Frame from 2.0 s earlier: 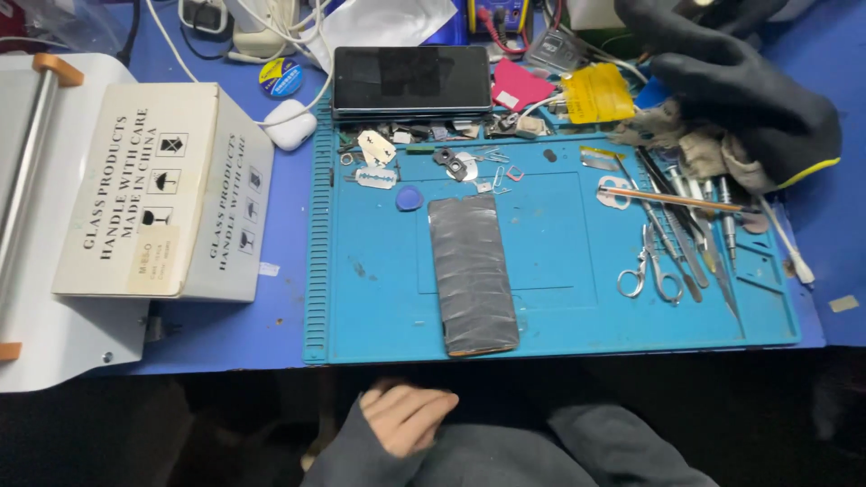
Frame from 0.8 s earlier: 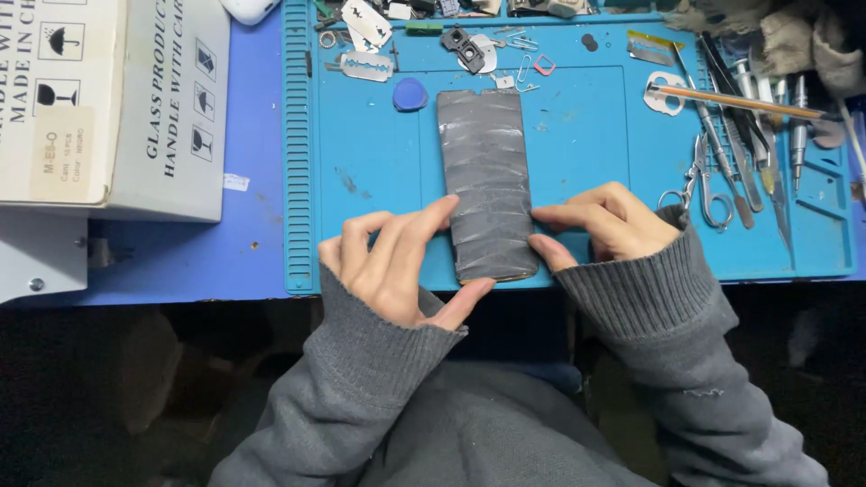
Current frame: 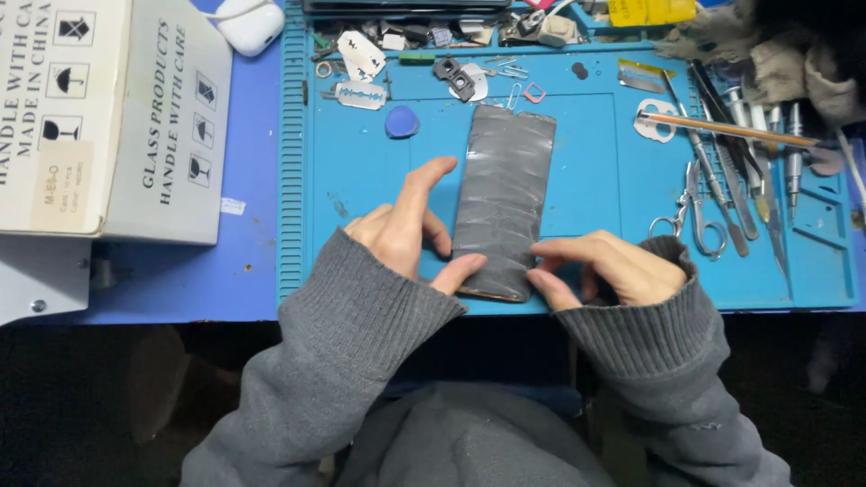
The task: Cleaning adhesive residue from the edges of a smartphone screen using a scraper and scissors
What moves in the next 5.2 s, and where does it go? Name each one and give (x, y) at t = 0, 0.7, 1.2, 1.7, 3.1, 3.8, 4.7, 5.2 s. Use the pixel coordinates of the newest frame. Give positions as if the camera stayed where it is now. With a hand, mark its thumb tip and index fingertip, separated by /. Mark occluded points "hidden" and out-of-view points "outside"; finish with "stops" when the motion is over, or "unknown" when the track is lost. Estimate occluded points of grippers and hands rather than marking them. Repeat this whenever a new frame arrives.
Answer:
dark gray smartphone screen panel: (503, 203) (478, 237) (489, 247) (489, 245) (518, 169) (448, 150) (520, 161) (553, 154)
left hand: (478, 262)/(454, 166) (412, 192)/(405, 165) (403, 254)/(386, 207) (403, 242)/(408, 242) (392, 224)/(377, 198) (399, 230)/(377, 181) (438, 253)/(416, 212) (440, 228)/(421, 140)
right hand: (535, 265)/(537, 241) (565, 252)/(592, 200) (569, 260)/(622, 224) (576, 254)/(586, 239) (483, 261)/(500, 272) (443, 435)/(452, 431) (592, 147)/(588, 131) (598, 123)/(613, 111)

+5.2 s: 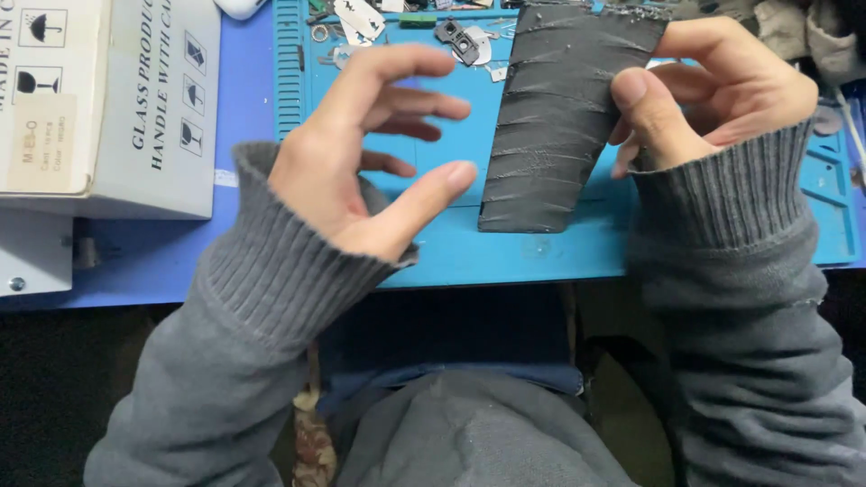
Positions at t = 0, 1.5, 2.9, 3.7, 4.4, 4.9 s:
dark gray smartphone screen panel: (562, 119) (536, 97) (532, 102) (536, 105) stops
left hand: (466, 174)/(446, 81) (555, 22)/(537, 32) (548, 35)/(518, 52) stops
right hand: (621, 69)/(634, 59) outside/(612, 1) (613, 0)/(608, 12) (620, 0)/(615, 12) (616, 1)/(614, 17) (625, 8)/(620, 14)

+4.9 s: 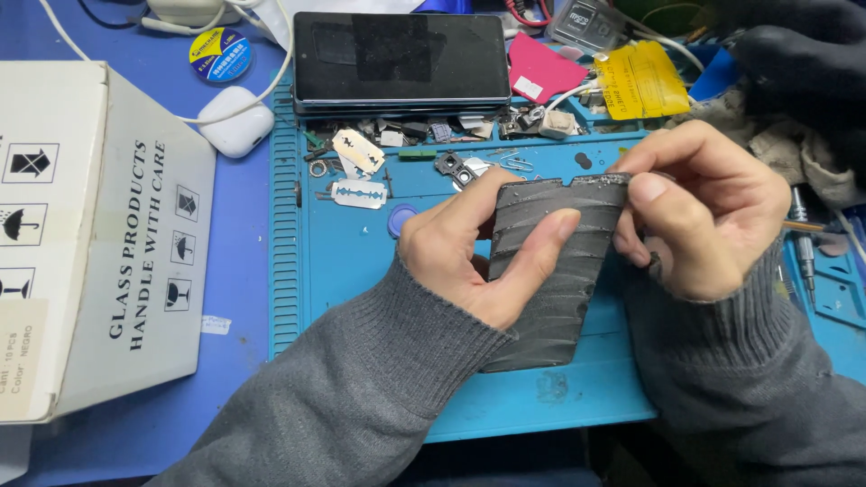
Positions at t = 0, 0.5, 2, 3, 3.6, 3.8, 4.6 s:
dark gray smartphone screen panel: (552, 275) (550, 273) (549, 274) (554, 273) (502, 358) stops
left hand: (567, 219)/(533, 226) (568, 221)/(531, 222) (566, 217)/(531, 226) (524, 352)/(494, 203) (422, 428)/(385, 287) (403, 423)/(281, 311) (464, 406)/(416, 257)
right hand: (634, 174)/(626, 170) (631, 166)/(626, 173) (634, 172)/(636, 171) (673, 265)/(684, 238) (652, 366)/(645, 345) (669, 356)/(663, 348) (659, 359)/(654, 345)

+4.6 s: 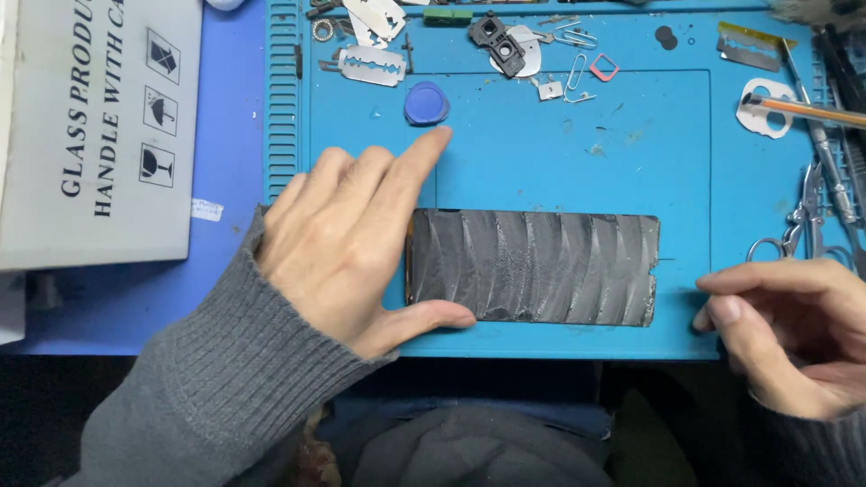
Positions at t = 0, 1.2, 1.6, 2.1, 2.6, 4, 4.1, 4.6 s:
dark gray smartphone screen panel: (532, 266) (562, 293) (560, 297) (566, 302) (569, 301) (534, 274) (533, 280) (545, 276)
left hand: (480, 325)/(438, 142) (455, 286)/(452, 245) (444, 268)/(451, 285) (451, 295)/(464, 290) (454, 288)/(469, 279) (452, 247)/(470, 217) (438, 241)/(468, 201) (520, 334)/(517, 229)
right hand: (720, 295)/(717, 279) (680, 325)/(683, 274) (690, 317)/(696, 262) (688, 313)/(703, 271) (694, 318)/(706, 264) (668, 303)/(681, 238) (665, 299)/(679, 238) (689, 287)/(695, 255)

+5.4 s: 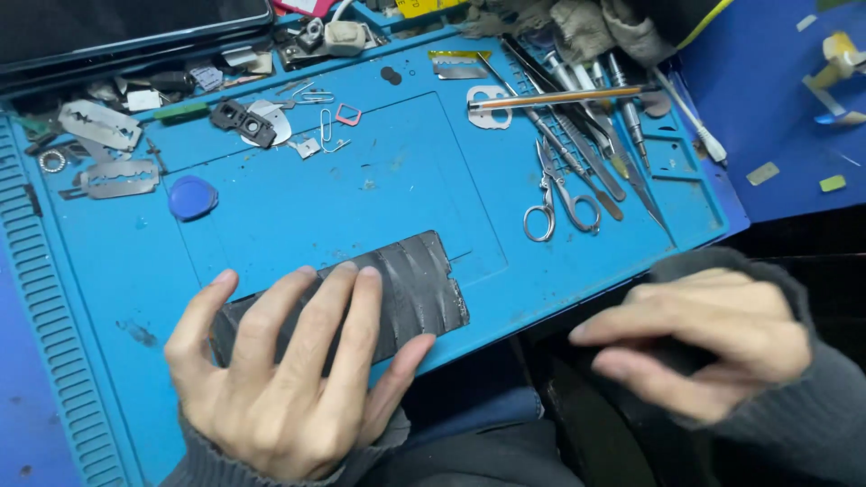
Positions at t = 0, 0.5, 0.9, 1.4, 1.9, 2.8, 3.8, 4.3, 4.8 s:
yellow plastic film sheet: (430, 5) (430, 5) outside outside (433, 81) outside outside (373, 364) outside
left hand: (433, 337)/(373, 278) (382, 343)/(359, 294) (354, 360)/(345, 315) (368, 351)/(351, 322) (335, 403)/(344, 331) outside/(378, 427) (433, 479)/outside (293, 393)/(359, 378) (285, 469)/(287, 465)
right hand: (596, 353)/(582, 329) (609, 39)/(624, 11) outside outside (489, 51)/outside (486, 390)/(485, 349) outside/(460, 472) (435, 373)/(418, 344) outside/(400, 366)

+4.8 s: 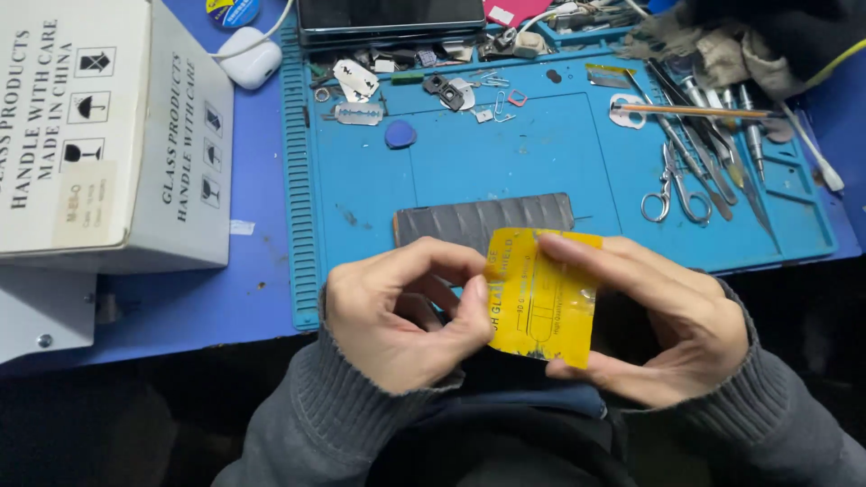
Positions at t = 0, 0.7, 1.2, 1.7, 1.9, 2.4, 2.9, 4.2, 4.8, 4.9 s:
yellow plastic film sheet: (541, 298) (540, 285) (560, 282) (521, 222) (521, 224) (547, 232) (538, 203) (563, 199) stops
small metal scissors: (673, 187) (673, 187) (673, 187) (666, 198) (671, 194) (665, 238) (681, 231) (644, 262) stops
left hand: (481, 276)/(484, 273) (554, 241)/(552, 256) (556, 275)/(558, 245) (533, 204)/(509, 218) (518, 198)/(496, 196) (558, 203)/(527, 222) (551, 178)/(523, 194) (575, 175)/(549, 190) stops
right hand: (548, 368)/(560, 238) (559, 276)/(556, 229) (575, 274)/(590, 279) (667, 214)/(692, 184) (714, 202)/(695, 192) (723, 229)/(673, 215) (682, 242)/(658, 226) (638, 294)/(637, 305) stops

